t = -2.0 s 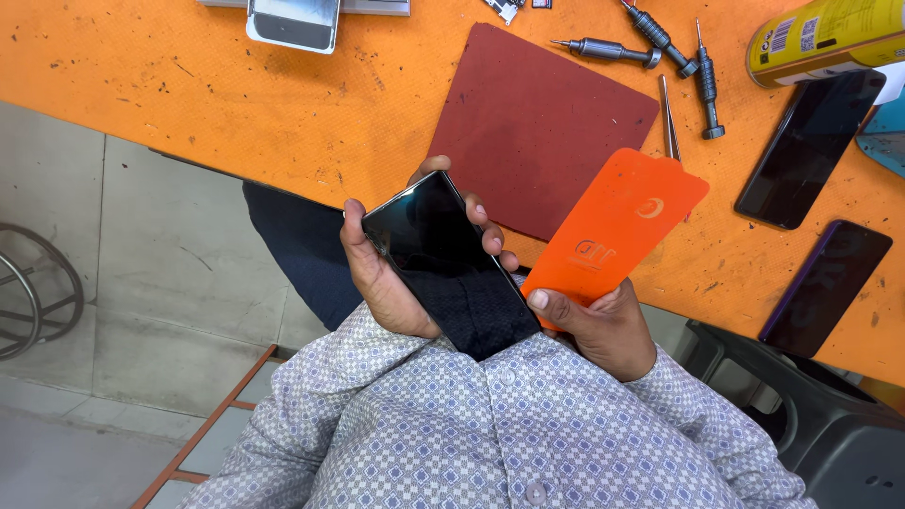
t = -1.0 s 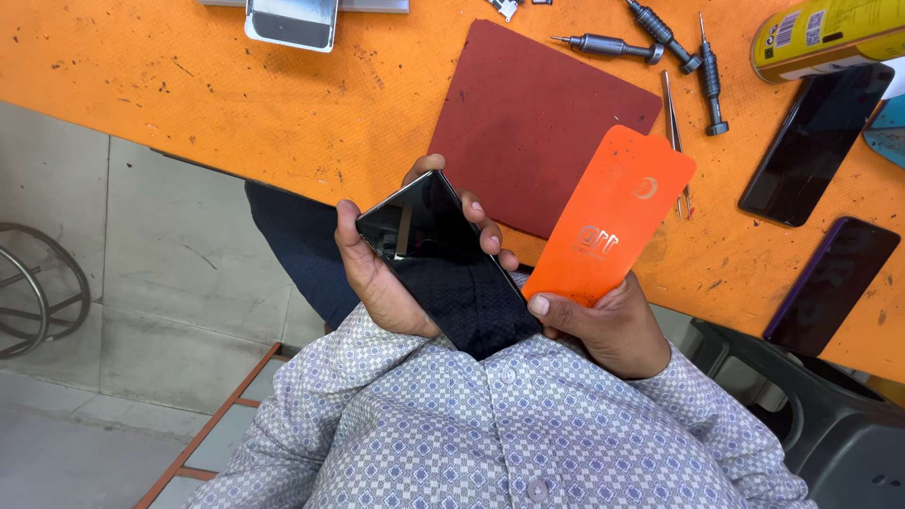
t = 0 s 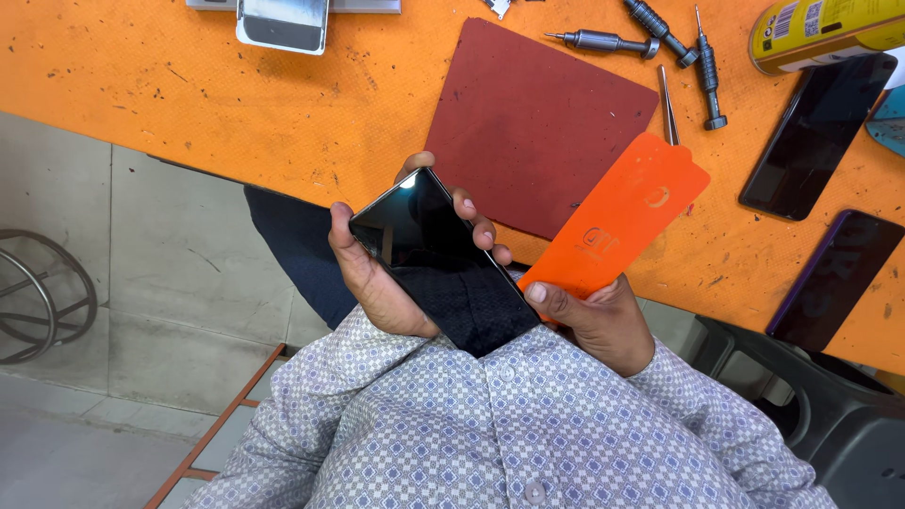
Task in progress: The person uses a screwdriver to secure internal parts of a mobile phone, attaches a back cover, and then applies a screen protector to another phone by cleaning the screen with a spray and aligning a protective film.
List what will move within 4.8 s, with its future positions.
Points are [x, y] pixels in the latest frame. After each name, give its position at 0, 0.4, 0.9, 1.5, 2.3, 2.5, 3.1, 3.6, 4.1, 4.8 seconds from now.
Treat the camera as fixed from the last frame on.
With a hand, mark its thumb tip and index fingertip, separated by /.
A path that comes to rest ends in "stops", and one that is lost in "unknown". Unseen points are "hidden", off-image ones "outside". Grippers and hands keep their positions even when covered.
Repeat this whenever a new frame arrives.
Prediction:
black curved-screen smartphone: [444, 262] [443, 265] [445, 265] [448, 265] [447, 261] [448, 261] [444, 263] [446, 263] [441, 266] [451, 203]
orange plastic pry card: [615, 226] [605, 230] [610, 232] [613, 231] [620, 230] [621, 227] [605, 224] [622, 232] [615, 228] [623, 190]
left hand: [330, 205]/[426, 164] [331, 211]/[422, 163] [330, 211]/[425, 170] [336, 209]/[431, 161] [336, 205]/[433, 165] [334, 204]/[429, 165] [330, 208]/[427, 166] [335, 206]/[433, 167] [331, 214]/[420, 165] [333, 151]/[436, 110]
right hand: [535, 283]/[536, 279] [534, 295]/[536, 289] [536, 289]/[536, 282] [537, 290]/[538, 285] [539, 280]/[538, 271] [541, 278]/[539, 275] [535, 291]/[536, 282] [533, 288]/[535, 283] [532, 295]/[538, 300] [559, 236]/[559, 228]

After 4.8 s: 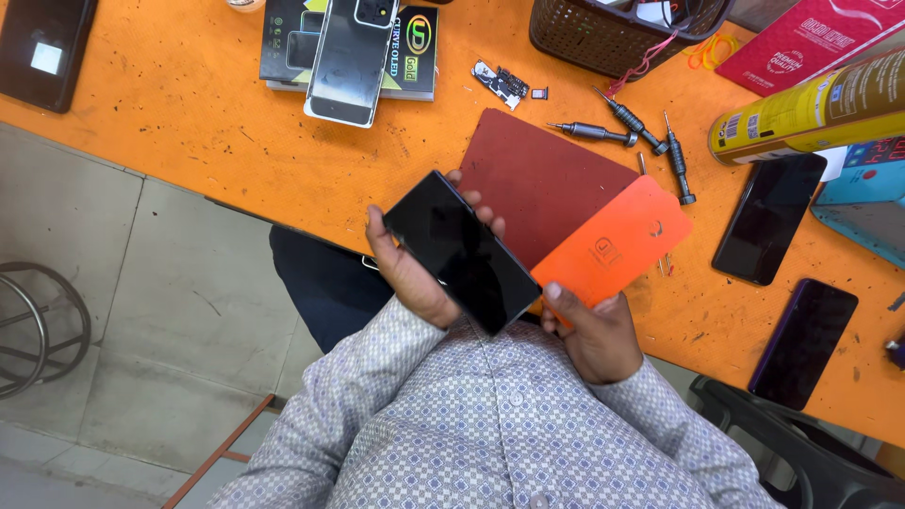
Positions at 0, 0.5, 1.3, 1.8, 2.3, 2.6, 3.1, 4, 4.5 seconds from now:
black curved-screen smartphone: [462, 253] [462, 237] [456, 235] [459, 237] [458, 238] [457, 237] [454, 235] [454, 285] [460, 250]
orange plastic pry card: [611, 247] [596, 234] [605, 231] [603, 230] [604, 223] [603, 232] [602, 240] [611, 112] [611, 112]
left hand: [365, 206]/[453, 177] [367, 201]/[459, 173] [362, 204]/[456, 182] [362, 210]/[453, 183] [361, 213]/[450, 183] [361, 211]/[449, 184] [355, 209]/[442, 180] [364, 229]/[468, 221] [374, 183]/[478, 177]
right hand: [556, 286]/[556, 279] [551, 264]/[546, 271] [550, 269]/[545, 278] [544, 269]/[542, 277] [540, 266]/[538, 277] [542, 272]/[541, 282] [552, 276]/[550, 283] unknown

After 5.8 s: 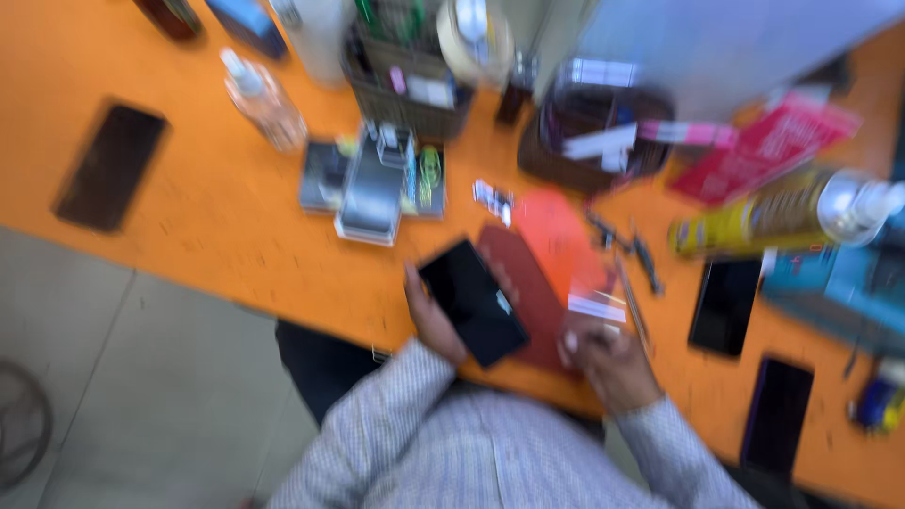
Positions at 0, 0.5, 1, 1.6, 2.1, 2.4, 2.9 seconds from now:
clear plastic film sheet: [597, 300] [579, 285] [574, 297] [579, 300] [582, 298] [570, 305] [564, 294]
left hand: [404, 265]/[482, 250] [394, 268]/[476, 251] [393, 274]/[475, 260] [391, 282]/[469, 256] [389, 287]/[460, 255] [389, 287]/[460, 256] [386, 282]/[447, 246]
right hand: [574, 338]/[572, 336] [547, 337]/[540, 331] [534, 347]/[528, 342] [533, 342]/[533, 346] [534, 335]/[527, 347] [532, 337]/[525, 349] [560, 342]/[567, 334]

